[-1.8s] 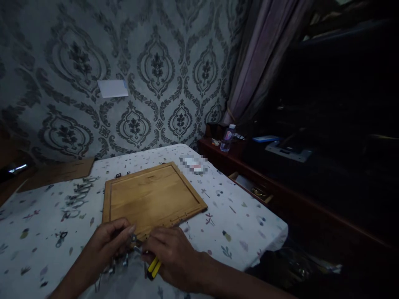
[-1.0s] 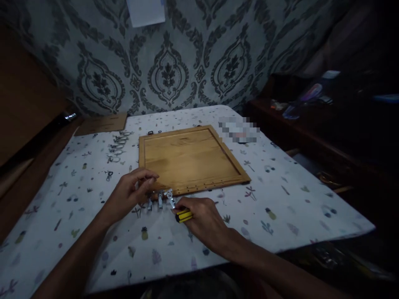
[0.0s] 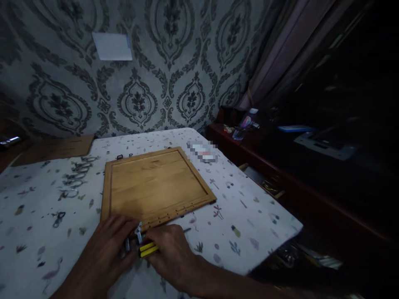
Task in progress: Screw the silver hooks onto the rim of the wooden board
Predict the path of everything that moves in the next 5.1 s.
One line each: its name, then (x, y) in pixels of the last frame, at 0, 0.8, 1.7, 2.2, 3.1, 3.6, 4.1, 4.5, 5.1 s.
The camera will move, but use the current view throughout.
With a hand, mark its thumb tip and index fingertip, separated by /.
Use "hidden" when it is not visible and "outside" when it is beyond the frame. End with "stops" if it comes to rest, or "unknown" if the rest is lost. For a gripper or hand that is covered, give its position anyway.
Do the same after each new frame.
yellow and black screwdriver: (149, 248) (162, 234) (157, 248) stops
left hand: (135, 245)/(141, 225) (137, 242)/(140, 226) (140, 245)/(141, 225) (143, 243)/(141, 227) (142, 242)/(140, 225) (142, 241)/(141, 225) (142, 241)/(141, 224) (143, 242)/(141, 223) (138, 246)/(134, 216)
right hand: (150, 252)/(142, 252) (157, 236)/(146, 239) (157, 230)/(142, 228) (159, 228)/(143, 228) (161, 231)/(141, 227) (157, 233)/(142, 228) (159, 232)/(143, 227) stops

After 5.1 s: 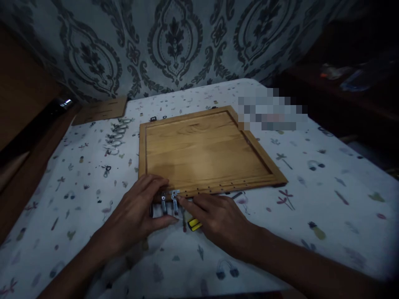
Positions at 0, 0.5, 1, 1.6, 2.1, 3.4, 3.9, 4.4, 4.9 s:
left hand: (175, 214)/(171, 184) (176, 213)/(174, 194) (177, 212)/(174, 194) (176, 211)/(174, 192) (175, 209)/(177, 191) (166, 197)/(168, 179) (153, 184)/(165, 183) (94, 155)/(103, 152) (90, 168)/(100, 162)
right hand: (201, 204)/(180, 198) (199, 205)/(180, 198) (196, 205)/(179, 197) (195, 208)/(179, 197) (194, 208)/(179, 198) (196, 205)/(181, 200) (201, 204)/(180, 199) (211, 205)/(180, 199) (209, 205)/(179, 199)

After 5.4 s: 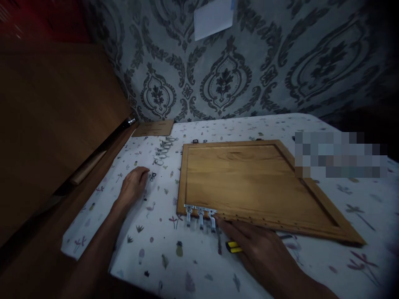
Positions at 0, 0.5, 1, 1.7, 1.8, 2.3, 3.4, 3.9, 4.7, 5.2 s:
left hand: (146, 174)/(150, 173) (146, 178)/(147, 180) (194, 194)/(193, 196) (214, 210)/(213, 214) (213, 210)/(212, 214) (219, 214)/(215, 216) (221, 215)/(212, 218) (224, 216)/(214, 220) (216, 202)/(210, 208) (189, 189)/(190, 191)
right hand: (246, 239)/(215, 220) (243, 236)/(216, 220) (243, 236)/(217, 220) (235, 236)/(217, 223) (234, 236)/(218, 224) (236, 237)/(217, 223) (235, 239)/(216, 223) (235, 238)/(217, 223) stops

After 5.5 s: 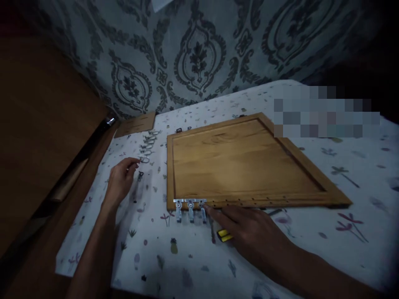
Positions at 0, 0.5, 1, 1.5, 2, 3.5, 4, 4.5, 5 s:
left hand: (136, 164)/(140, 162) (138, 173)/(141, 174) (152, 172)/(154, 172) (206, 193)/(200, 194) (202, 201)/(203, 203) (206, 202)/(206, 204) (188, 197)/(201, 199) (186, 201)/(201, 201) (184, 203)/(202, 203)
right hand: (234, 215)/(208, 208) (236, 217)/(207, 209) (232, 221)/(206, 208) (229, 220)/(206, 209) (229, 221)/(207, 210) (227, 220)/(209, 212) (230, 219)/(208, 210) stops

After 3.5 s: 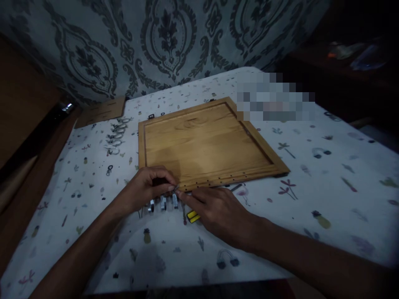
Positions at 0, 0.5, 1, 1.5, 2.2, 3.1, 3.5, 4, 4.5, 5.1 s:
yellow and black screwdriver: (194, 216) (194, 215) (195, 216) (195, 216) (195, 215) (196, 216) (198, 214) (175, 160) (164, 179) (163, 181)
left hand: (176, 187)/(176, 188) (157, 184)/(170, 184) (156, 189)/(171, 187) (154, 192)/(171, 188) (172, 212)/(173, 188) (176, 208)/(172, 191) (176, 208)/(172, 191) (176, 210)/(170, 194) stops
right hand: (196, 201)/(180, 196) (199, 199)/(180, 194) (199, 199)/(179, 194) (199, 197)/(179, 194) (197, 199)/(180, 195) (198, 198)/(178, 193) (203, 201)/(178, 192) (170, 146)/(159, 159) (156, 179)/(160, 180) (156, 180)/(159, 182)

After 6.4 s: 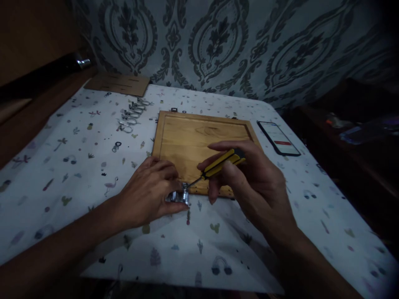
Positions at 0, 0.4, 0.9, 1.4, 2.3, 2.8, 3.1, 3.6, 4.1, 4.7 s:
yellow and black screwdriver: (216, 166) (218, 168) (221, 173) (221, 173) (215, 173) (216, 174) (238, 163) (225, 165) (222, 167) (216, 169)
right hand: (222, 161)/(212, 149) (218, 164)/(222, 155) (217, 168)/(230, 162) (217, 172)/(228, 165) (215, 173)/(212, 156) (208, 177)/(210, 163) (228, 160)/(236, 156) (219, 161)/(227, 159) (214, 163)/(222, 160) (211, 169)/(212, 160)

